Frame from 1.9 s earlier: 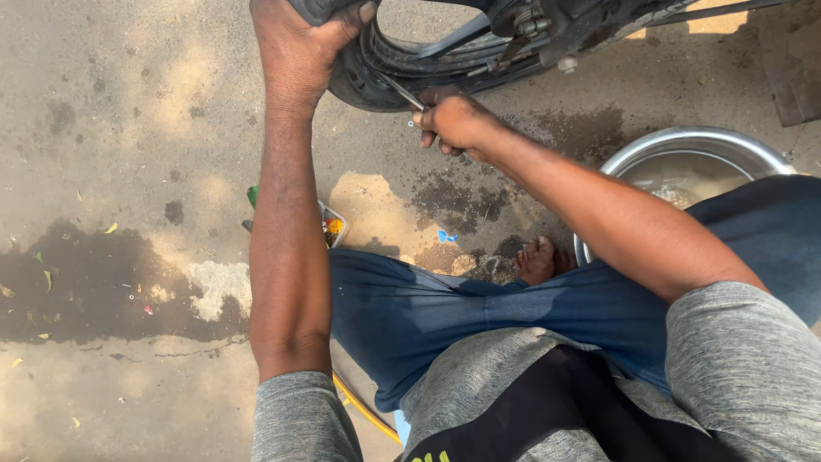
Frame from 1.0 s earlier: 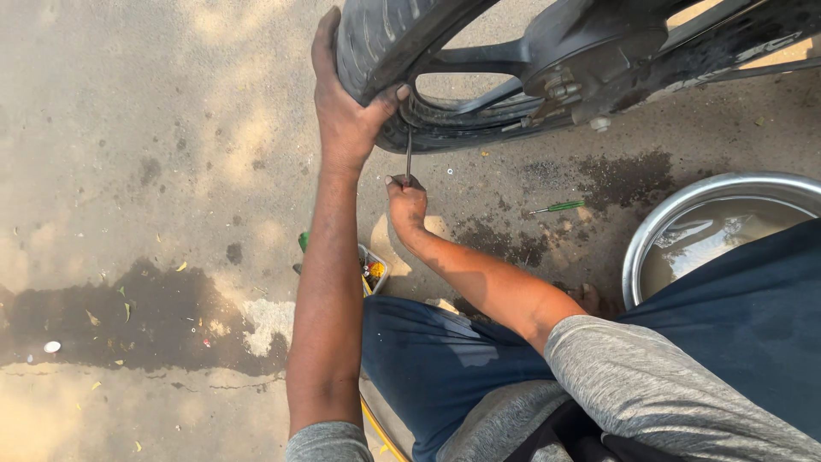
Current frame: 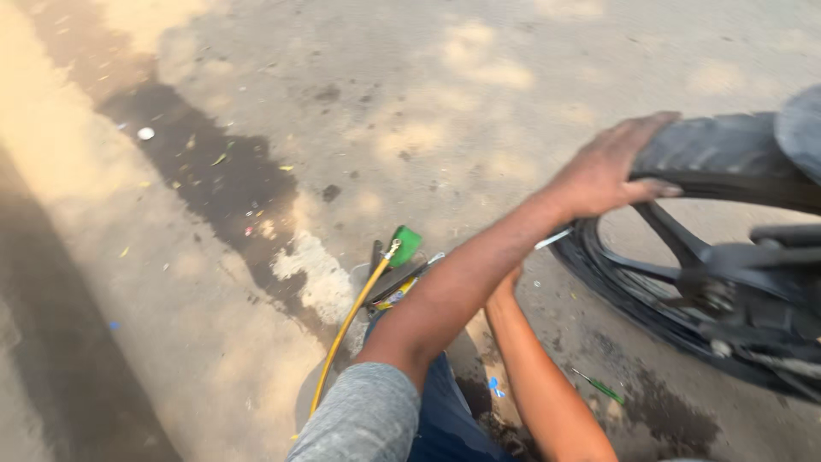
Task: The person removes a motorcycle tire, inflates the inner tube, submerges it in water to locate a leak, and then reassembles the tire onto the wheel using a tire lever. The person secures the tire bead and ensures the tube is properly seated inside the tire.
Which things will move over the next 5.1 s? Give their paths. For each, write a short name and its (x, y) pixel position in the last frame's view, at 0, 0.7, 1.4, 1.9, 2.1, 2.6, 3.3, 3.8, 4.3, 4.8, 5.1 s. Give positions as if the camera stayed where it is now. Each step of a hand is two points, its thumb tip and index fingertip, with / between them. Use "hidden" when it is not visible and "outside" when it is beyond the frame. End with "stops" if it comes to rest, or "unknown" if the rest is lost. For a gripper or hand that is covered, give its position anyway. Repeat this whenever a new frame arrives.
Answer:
red-handled screwdriver (tire lever): (539, 245) hidden hidden (562, 301) (548, 324) (583, 349) (583, 349) (564, 341) (546, 327) (615, 391) (665, 439)
motorcycle front wheel with black tire: (712, 257) (680, 269) (676, 266) (673, 263) (721, 265) (732, 311) (678, 313) (673, 286) (684, 282) (725, 292) (732, 292)
left hand: (677, 198)/(669, 111) (757, 230)/(745, 151) unknown
right hand: (503, 236)/(492, 222) (491, 262)/(492, 259) (489, 255)/(493, 253) (531, 290)/(535, 293) (539, 307)/(574, 307) (753, 267)/(761, 233) (719, 301)/(711, 275) (540, 322)/(557, 326) (504, 363)/(517, 347) (557, 330)/(570, 324) (718, 445)/(708, 443)

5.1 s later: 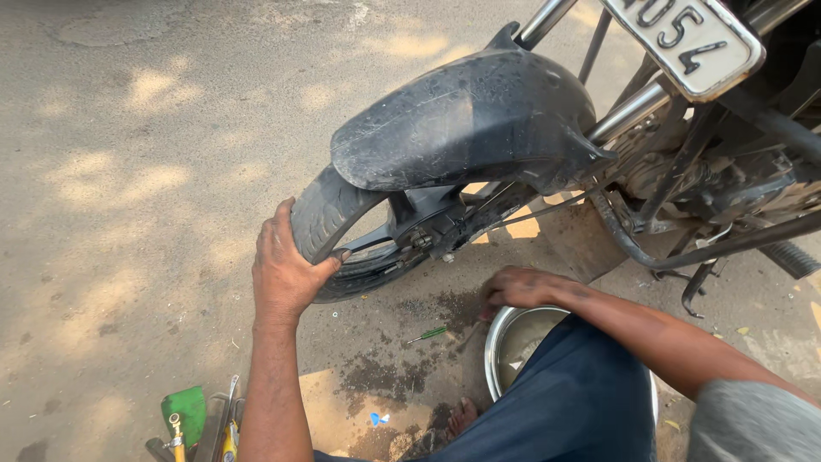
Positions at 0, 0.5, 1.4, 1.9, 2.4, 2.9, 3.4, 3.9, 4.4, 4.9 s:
red-handled screwdriver (tire lever): (473, 330) (451, 307) (406, 262) (367, 263) (349, 303) (247, 339) (260, 348) (351, 304) (347, 281) (327, 318)
motorcycle front wheel with black tire: (410, 225) (413, 221) (389, 244) (384, 244) (375, 251) (365, 249) (366, 252) (382, 246) (358, 257) (365, 260)
left hand: (349, 257)/(291, 197) (356, 260)/(296, 196) (331, 275)/(279, 209) (325, 282)/(262, 208) (320, 283)/(264, 213) (307, 276)/(259, 206) (306, 285)/(261, 222) (318, 273)/(271, 206) (324, 283)/(287, 221) (311, 270)/(285, 228)
right hand: (489, 305)/(487, 309) (610, 337)/(598, 337) (453, 241)/(439, 259) (402, 245)/(398, 261) (346, 312)/(340, 311) (224, 336)/(227, 355) (231, 354)/(232, 372) (353, 314)/(360, 313) (354, 284)/(358, 279) (329, 322)/(326, 329)

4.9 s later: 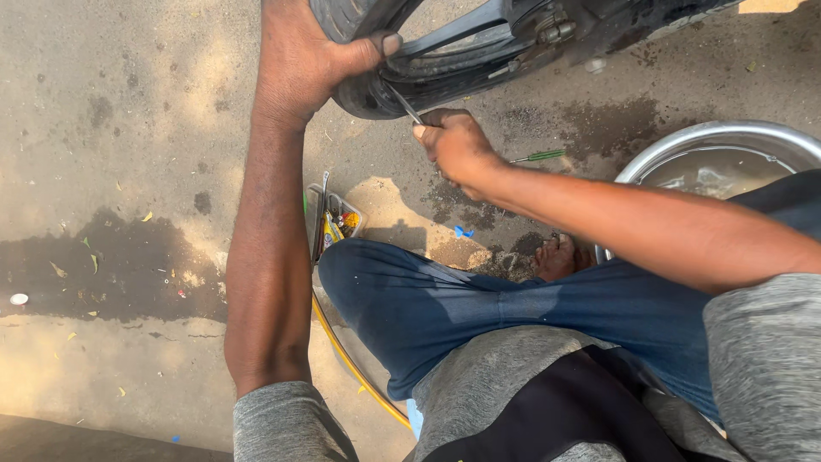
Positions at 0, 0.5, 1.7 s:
red-handled screwdriver (tire lever): (418, 121) (388, 140) outside
motorcycle front wheel with black tire: (468, 45) (503, 28) outside
left hand: (387, 60)/outside (400, 70)/outside outside
right hand: (418, 129)/(417, 135) (361, 135)/(361, 147) outside

